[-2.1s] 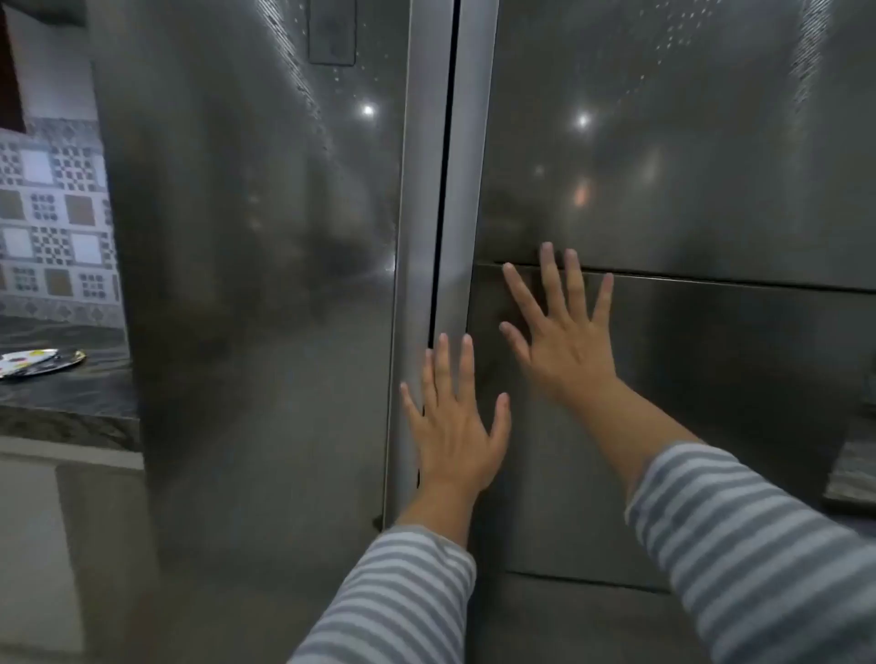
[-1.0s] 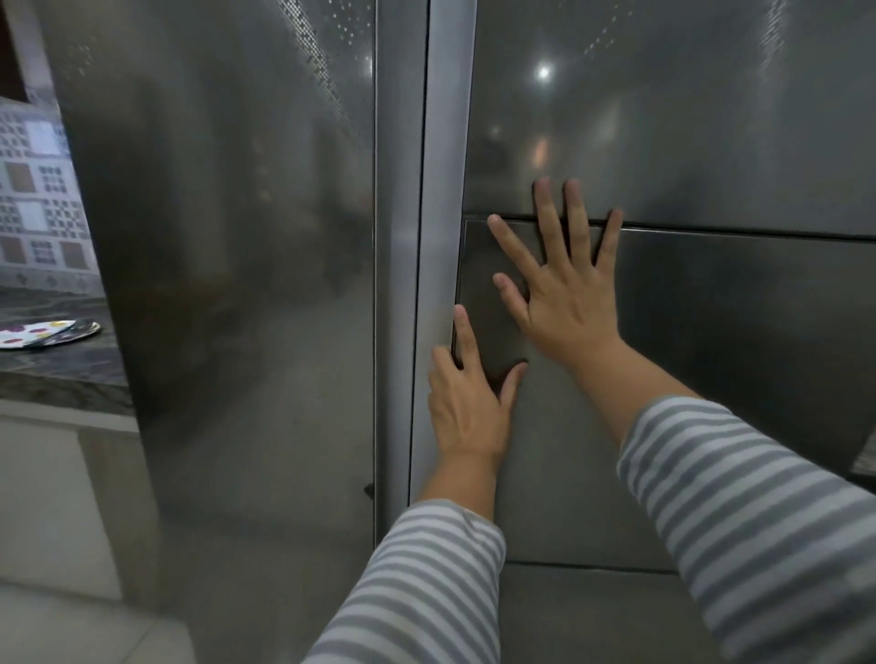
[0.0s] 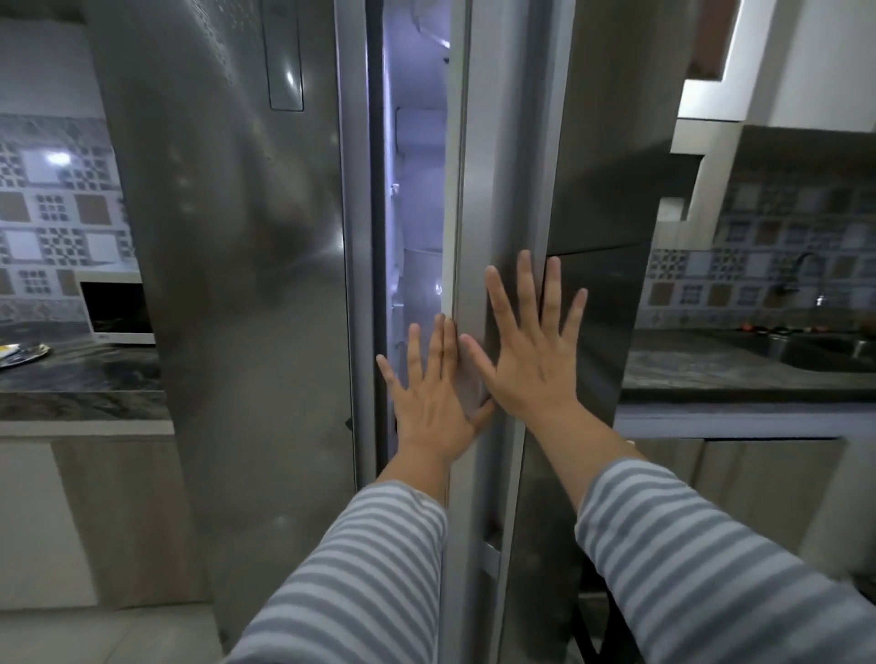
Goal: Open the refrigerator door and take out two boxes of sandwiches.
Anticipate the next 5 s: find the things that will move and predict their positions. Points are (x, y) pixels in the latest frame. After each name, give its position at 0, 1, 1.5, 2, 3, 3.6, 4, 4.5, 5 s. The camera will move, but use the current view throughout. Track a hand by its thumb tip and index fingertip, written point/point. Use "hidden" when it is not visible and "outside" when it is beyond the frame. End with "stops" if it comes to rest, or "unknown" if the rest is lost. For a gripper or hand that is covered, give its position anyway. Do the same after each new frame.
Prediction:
stainless steel refrigerator door: (561, 335) (670, 383) (665, 386) (658, 358) stops
clear plastic sandwich box: hidden (445, 284) (445, 284) (445, 284) (445, 284) (443, 280) (442, 273) (437, 331) (355, 377)
clear plastic sandwich box: hidden (477, 285) (477, 285) (477, 285) (477, 285) (475, 283) (482, 275) (491, 328) (427, 366)
left hand: (506, 388)/(444, 316) (793, 479)/(682, 350) (734, 449)/(645, 352) (447, 382)/(415, 320) (454, 285)/(442, 269) (453, 289)/(431, 283) (452, 278)/(423, 256) (453, 334)/(417, 302) (374, 378)/(319, 337)
right hand: (466, 334)/(495, 267) (789, 383)/(861, 306) (756, 386)/(791, 310) (465, 377)/(465, 326) (475, 291)/(484, 274) (464, 287)/(484, 281) (472, 279)/(496, 257) (478, 331)/(506, 303) (411, 378)/(441, 330)

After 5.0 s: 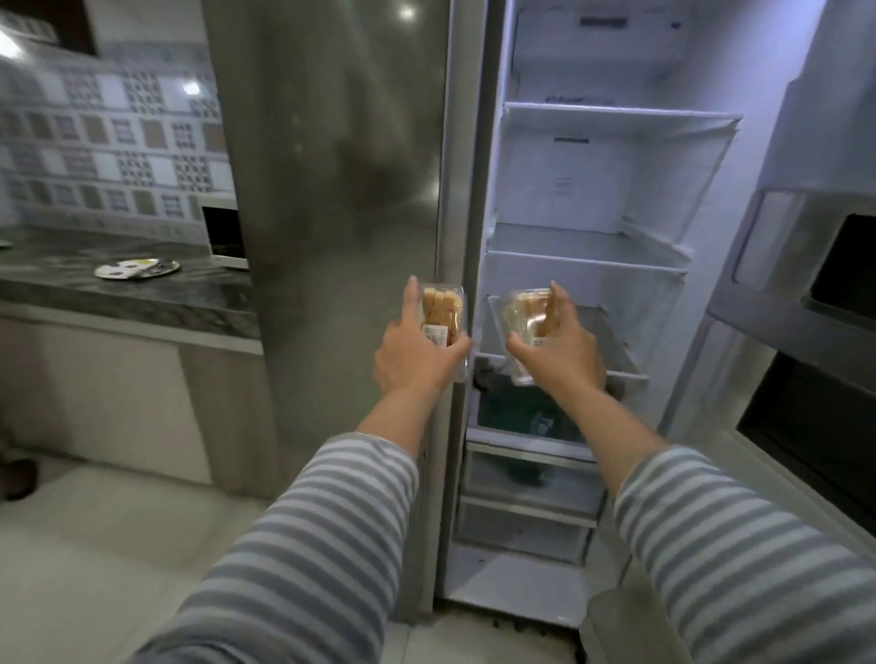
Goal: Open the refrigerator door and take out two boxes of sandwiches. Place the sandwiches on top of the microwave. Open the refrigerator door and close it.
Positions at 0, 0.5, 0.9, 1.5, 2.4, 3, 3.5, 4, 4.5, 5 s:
clear plastic sandwich box: (442, 323) (132, 327) (45, 285) (129, 229) (215, 184) (262, 182) (258, 180) (239, 182) stops
clear plastic sandwich box: (528, 322) (259, 316) (146, 282) (190, 230) (250, 184) (286, 184) (282, 183) (274, 185) stops
left hand: (463, 328)/(406, 272) (166, 336)/(81, 278) (73, 293)/(8, 246) (146, 233)/(105, 204) (223, 186)/(206, 167) (269, 184)/(255, 169) (261, 177)/(251, 170) (211, 204)/(214, 202) (165, 230)/(173, 228) (118, 260)/(132, 256)
right hand: (507, 334)/(553, 280) (234, 331)/(277, 268) (122, 290)/(164, 246) (174, 232)/(201, 205) (239, 184)/(258, 167) (275, 183)/(296, 173) (271, 178)/(291, 170) (225, 209)/(244, 206) (176, 234)/(201, 231) (130, 263)/(161, 257)

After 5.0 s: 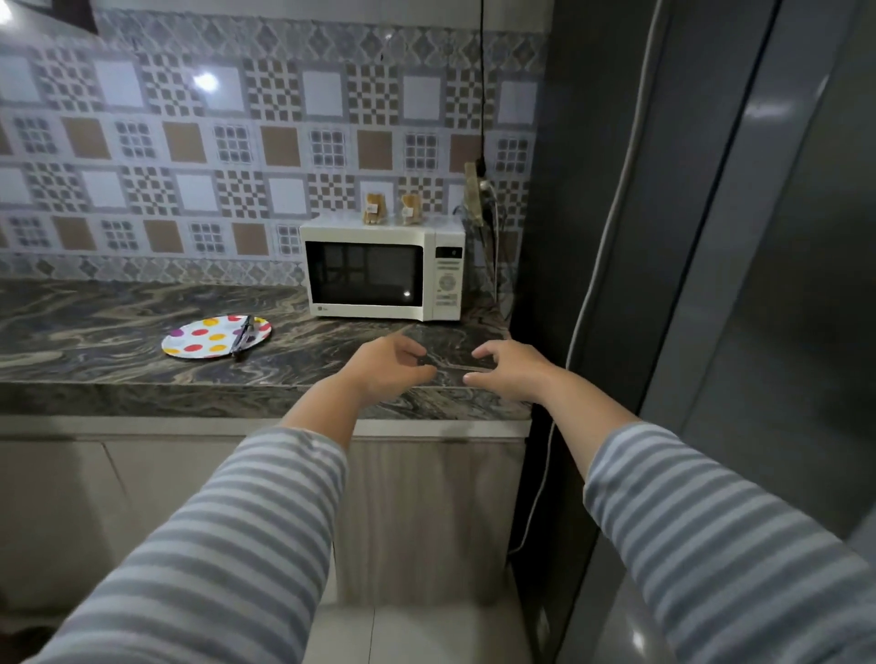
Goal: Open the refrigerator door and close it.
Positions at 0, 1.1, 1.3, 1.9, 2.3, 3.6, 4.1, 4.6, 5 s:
left hand: (436, 372)/(426, 356) outside outside outside outside unknown
right hand: (460, 375)/(471, 351) outside outside outside outside unknown

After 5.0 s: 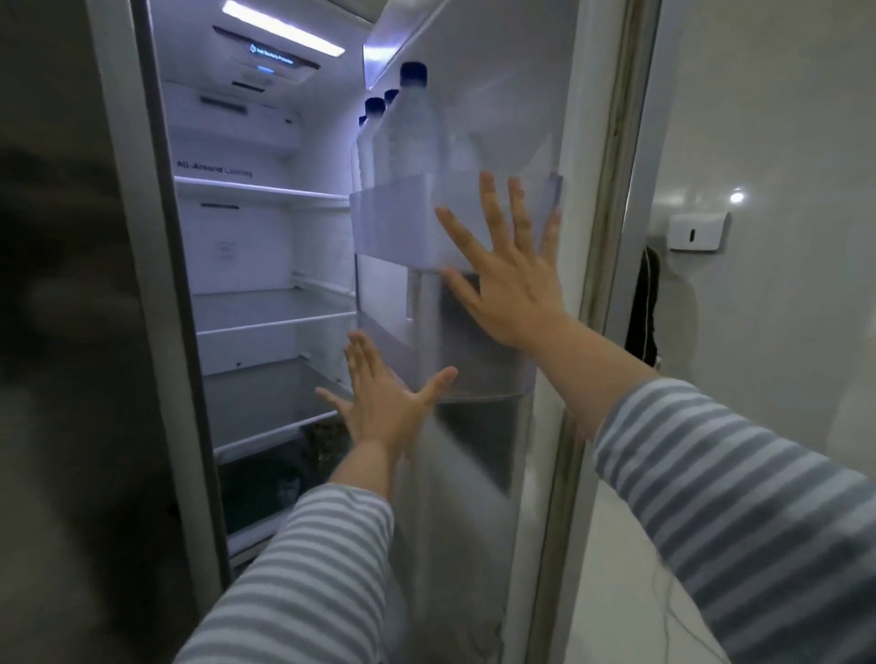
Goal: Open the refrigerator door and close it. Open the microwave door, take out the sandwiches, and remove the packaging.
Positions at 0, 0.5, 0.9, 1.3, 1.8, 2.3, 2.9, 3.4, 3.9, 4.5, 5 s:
stainless steel refrigerator door: (486, 356) (466, 352) (420, 343) (380, 304) (349, 294) (340, 301) (296, 346) (296, 346) hidden hidden hidden
left hand: (450, 366)/(352, 331) (468, 354)/(408, 315) (405, 368)/(328, 341) (298, 360)/(213, 333) (222, 348)/(102, 307) (219, 361)/(107, 308) outside outside unknown
right hand: (443, 267)/(446, 201) (467, 267)/(468, 201) (351, 276)/(333, 219) (283, 290)/(255, 242) (229, 306)/(242, 244) (217, 305)/(232, 254) (53, 432)/(25, 412) outside outside outside outside

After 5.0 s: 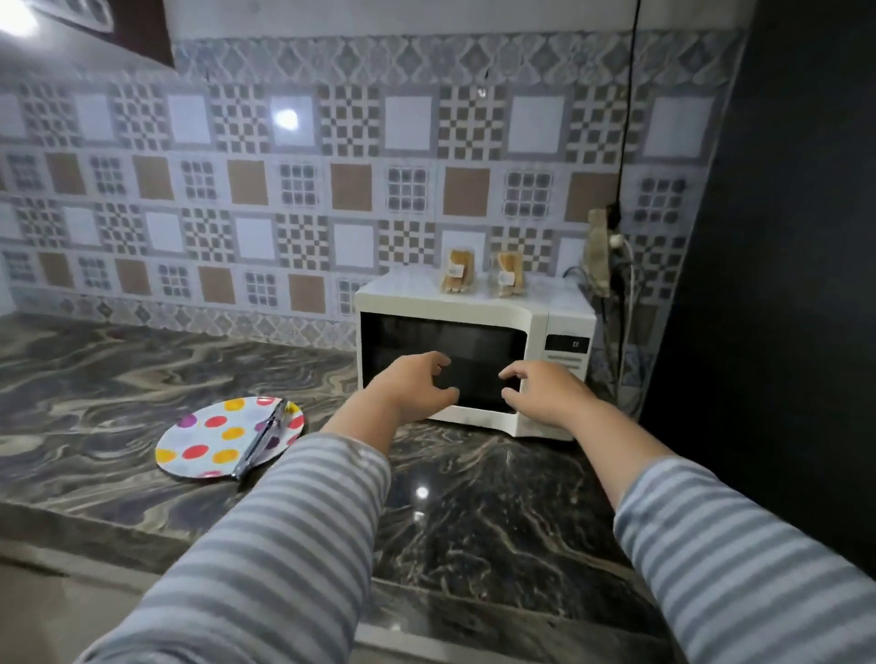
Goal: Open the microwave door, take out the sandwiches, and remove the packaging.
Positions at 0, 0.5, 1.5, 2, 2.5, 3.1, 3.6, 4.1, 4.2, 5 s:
white microwave door with dark window: (443, 361) (443, 361) (434, 356) (433, 365) (411, 393) (350, 420) (319, 395) stops
left hand: (459, 389)/(446, 357) (518, 328)/(508, 299) (541, 327)/(525, 295) (490, 326)/(481, 300) (433, 361)/(447, 313) (302, 369)/(345, 322) (371, 285)/(372, 256) (466, 266)/(456, 241) stops
right hand: (501, 388)/(497, 374) (547, 319)/(546, 303) (553, 324)/(552, 301) (536, 301)/(539, 290) (467, 344)/(478, 323) (305, 380)/(330, 344) (396, 310)/(409, 298) (490, 278)/(505, 265) (491, 277)/(509, 259) (487, 265)/(506, 248)

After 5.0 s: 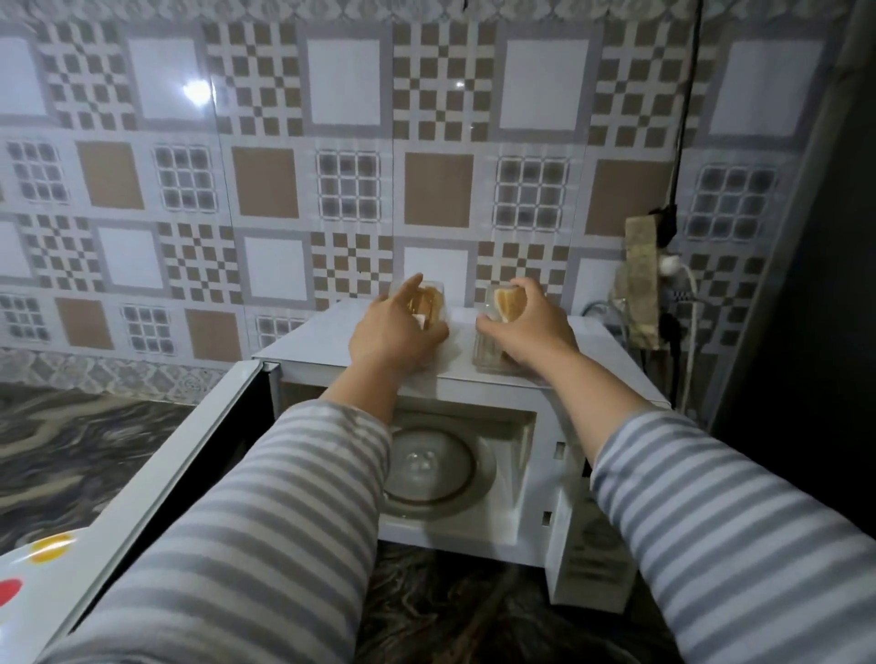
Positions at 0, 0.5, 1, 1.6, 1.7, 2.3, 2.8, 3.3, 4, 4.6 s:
clear plastic sandwich box: (426, 315) (385, 455) outside outside outside outside outside outside outside outside
clear plastic sandwich box: (504, 322) (514, 480) outside outside stops
left hand: (440, 318)/(414, 267) (421, 474)/(374, 384) outside/(382, 637) outside/(331, 649) outside outside outside outside (374, 589)/(387, 569) (363, 586)/(383, 578)
right hand: (477, 313)/(508, 281) (474, 469)/(524, 390) outside/(513, 650) outside outside outside outside outside outside/(424, 631) outside/(406, 628)

